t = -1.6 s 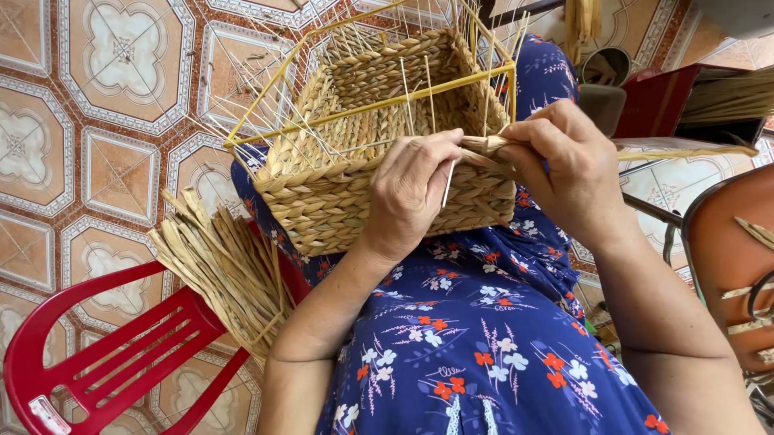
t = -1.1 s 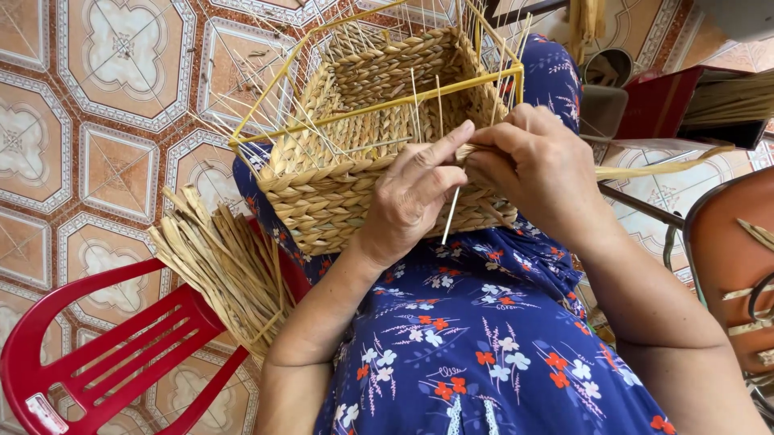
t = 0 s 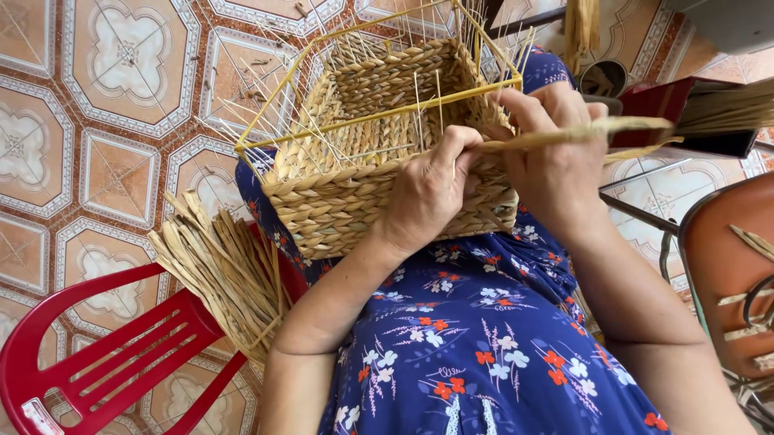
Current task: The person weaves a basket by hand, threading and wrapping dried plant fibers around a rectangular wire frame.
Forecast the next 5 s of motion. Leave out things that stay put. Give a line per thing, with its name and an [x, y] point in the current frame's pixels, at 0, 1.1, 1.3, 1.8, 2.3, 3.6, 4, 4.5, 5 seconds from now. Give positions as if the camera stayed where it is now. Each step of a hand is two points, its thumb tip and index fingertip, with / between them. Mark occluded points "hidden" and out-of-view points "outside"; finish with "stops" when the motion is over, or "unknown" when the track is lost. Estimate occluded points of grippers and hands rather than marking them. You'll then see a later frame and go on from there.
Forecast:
woven basket with yellow wire frame: [385, 147] [387, 143] [384, 143] [393, 140] [393, 145] [398, 154] [398, 153] [405, 148] [391, 147]
wide pale dried fiber strand: [568, 135] [542, 173] [530, 173] [536, 64] [617, 48] [564, 107] [606, 92] [604, 136] [548, 128]
short brownish dried fiber strand: hidden [531, 140] [536, 142] hidden hidden [564, 179] [564, 179] [564, 179] [537, 169]
left hand: [477, 145]/[471, 139] [472, 149]/[465, 132] [484, 138]/[487, 96] [523, 184]/[512, 168] [516, 142]/[501, 127] [209, 186]/[211, 171] [273, 189]/[273, 177] [299, 184]/[300, 173] [498, 127]/[509, 119]
right hand: [494, 125]/[500, 98] [578, 163]/[581, 147] [551, 197]/[559, 175] [520, 125]/[522, 114] [522, 127]/[520, 114] [596, 135]/[570, 134] [628, 112]/[612, 108] [710, 138]/[645, 146] [575, 112]/[573, 101]

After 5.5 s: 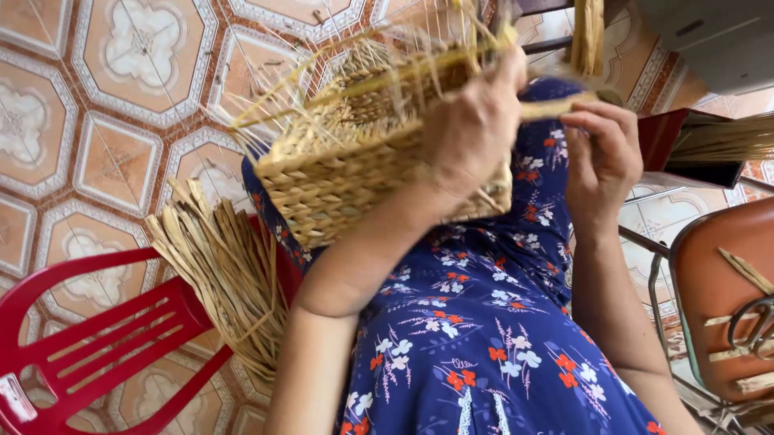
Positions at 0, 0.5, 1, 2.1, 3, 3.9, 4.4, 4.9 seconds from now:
woven basket with yellow wire frame: [377, 139] [449, 153] [425, 122] [438, 126] [442, 128] [433, 131] [434, 122] [431, 128]
wide pale dried fiber strand: [550, 109] [518, 257] [392, 260] [348, 198] [362, 192] [342, 194] [327, 119] [353, 99]
short brownish dried fiber strand: [511, 151] [458, 112] [322, 149] [326, 118] [355, 95] [335, 135] [361, 131] [338, 152]
left hand: [510, 74]/[512, 78] [258, 160]/[196, 171] [256, 159]/[252, 140] [293, 137]/[295, 137] [306, 131]/[307, 135] [291, 127]/[299, 125] [314, 133]/[316, 133] [300, 130]/[300, 126]
right hand: [570, 124]/[568, 118] [674, 57]/[638, 31] [547, 165]/[556, 142] [368, 194]/[351, 186] [312, 164]/[307, 154] [325, 171]/[330, 156] [336, 119]/[333, 113] [308, 112]/[306, 110]

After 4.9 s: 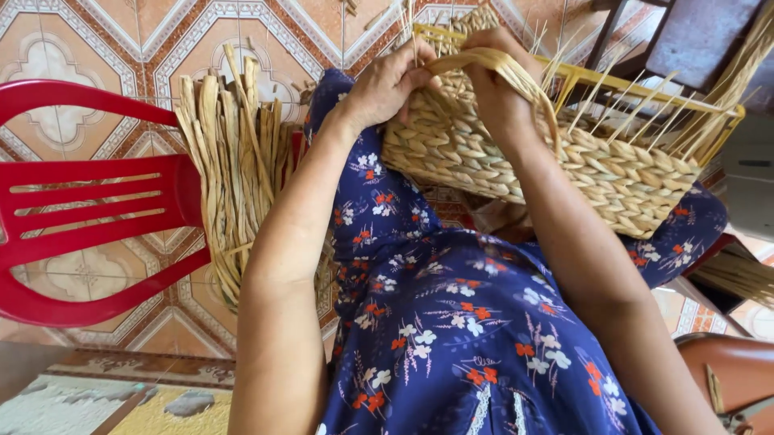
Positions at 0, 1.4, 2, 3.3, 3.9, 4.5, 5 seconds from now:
woven basket with yellow wire frame: [556, 139] [534, 138] [553, 141] [558, 140] [568, 136] [554, 132] [560, 131]
wide pale dried fiber strand: [508, 70] [521, 130] hidden [463, 125] [577, 40] [515, 113] [515, 120]
short brownish dried fiber strand: [441, 111] [430, 111] [520, 56] [540, 116] hidden hidden hidden
left hand: [432, 69]/[433, 65] [424, 63]/[421, 60] [461, 70]/[455, 68] [466, 73]/[466, 73] [469, 78]/[467, 76] [463, 83]/[468, 84] [465, 47]/[470, 42]
right hand: [461, 57]/[458, 53] [442, 133]/[452, 125] [481, 87]/[482, 75] [482, 153]/[491, 142] [510, 100]/[507, 87] [528, 103]/[546, 79] [533, 119]/[553, 109]

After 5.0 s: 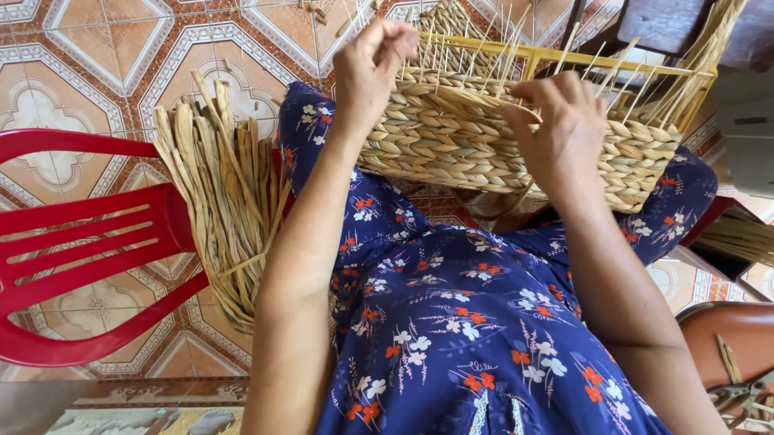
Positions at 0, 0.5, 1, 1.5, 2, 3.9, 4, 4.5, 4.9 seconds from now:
woven basket with yellow wire frame: [526, 123] [525, 123] [525, 121] [527, 121] [528, 120] [549, 122] [549, 122] [544, 125] [536, 117]
wide pale dried fiber strand: [484, 115] [485, 88] [486, 61] [466, 91] [489, 132] [509, 137] [509, 137] [492, 136] [485, 130]
short brownish dried fiber strand: hidden hidden hidden hidden [494, 103] [534, 112] [534, 112] [500, 97] hidden
long thin dried fiber strand: hidden hidden hidden hidden hidden hidden hidden [677, 173] [647, 152]
left hand: [423, 48]/[428, 42] [450, 90]/[459, 84] [452, 79]/[443, 83] [452, 80]/[453, 80] [463, 60]/[468, 70] [464, 168]/[470, 160] [445, 121]/[451, 114] [464, 84]/[459, 76] [455, 90]/[449, 82]
right hand: [500, 113]/[518, 100] [457, 95]/[470, 93] [482, 90]/[484, 88] [464, 95]/[465, 96] [508, 115]/[522, 108] unknown

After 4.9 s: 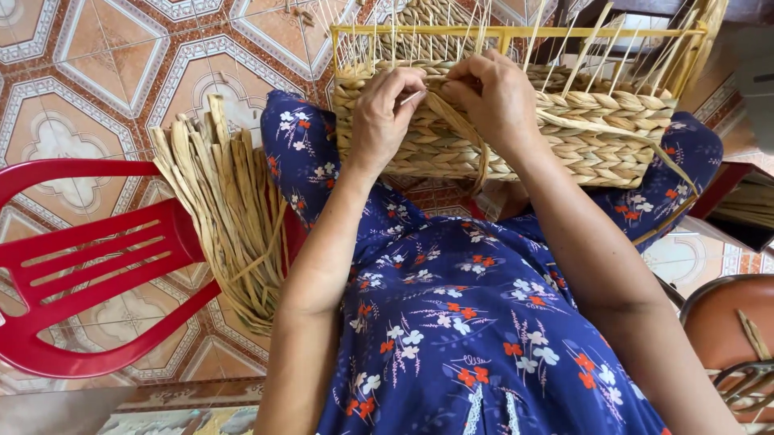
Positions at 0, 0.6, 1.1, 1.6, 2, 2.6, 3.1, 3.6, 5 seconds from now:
wide pale dried fiber strand: [462, 127] [447, 115] [543, 56] [508, 45] [501, 87] [543, 107] [477, 102] [528, 51] [590, 72]
long thin dried fiber strand: [629, 135] [630, 134] [581, 127] [619, 146] [494, 116] [605, 156] [601, 101] [604, 187] [575, 159]
left hand: [426, 90]/[419, 84] [432, 70]/[425, 67] [451, 81]/[448, 85] [431, 71]/[432, 72] [455, 80]/[464, 76] [455, 69]/[455, 69] [464, 76]/[458, 76] [466, 77]/[464, 78] [496, 86]/[488, 84]
right hand: [447, 86]/[457, 75] [449, 97]/[465, 86] [596, 49]/[596, 35] [471, 51]/[467, 49] [525, 98]/[542, 75] [486, 121]/[496, 110] [495, 89]/[496, 85] [490, 89]/[486, 92] [702, 75]/[702, 76]

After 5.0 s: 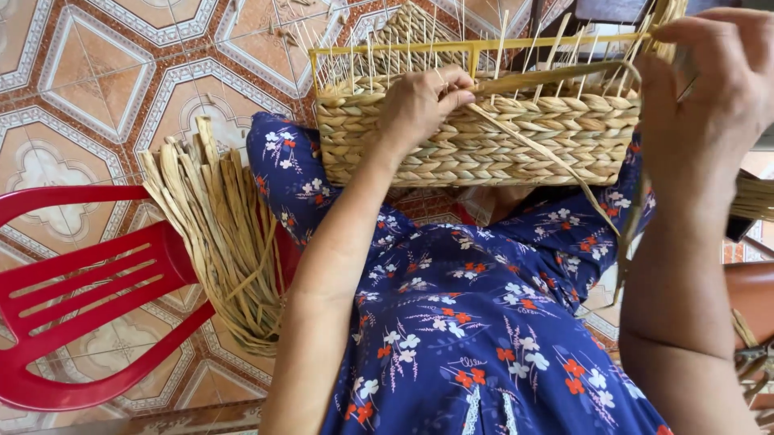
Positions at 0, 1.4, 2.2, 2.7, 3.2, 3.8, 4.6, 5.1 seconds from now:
wide pale dried fiber strand: [556, 75] [439, 136] hidden hidden hidden hidden hidden hidden
long thin dried fiber strand: [550, 157] [524, 146] [529, 154] [529, 154] [562, 112] [588, 89] [545, 101] hidden
left hand: [472, 95]/[465, 94] [470, 94]/[465, 100] [281, 122]/[285, 116] [425, 118]/[433, 109] [481, 98]/[482, 97] [482, 94]/[487, 91] [488, 77]/[494, 80] [505, 87]/[499, 94]
right hand: [654, 70]/[653, 70] [531, 78]/[519, 80] [588, 99]/[581, 98] [649, 134]/[645, 130] [623, 124]/[622, 111] [504, 83]/[502, 85] [564, 105]/[574, 100] [565, 75]/[568, 71]

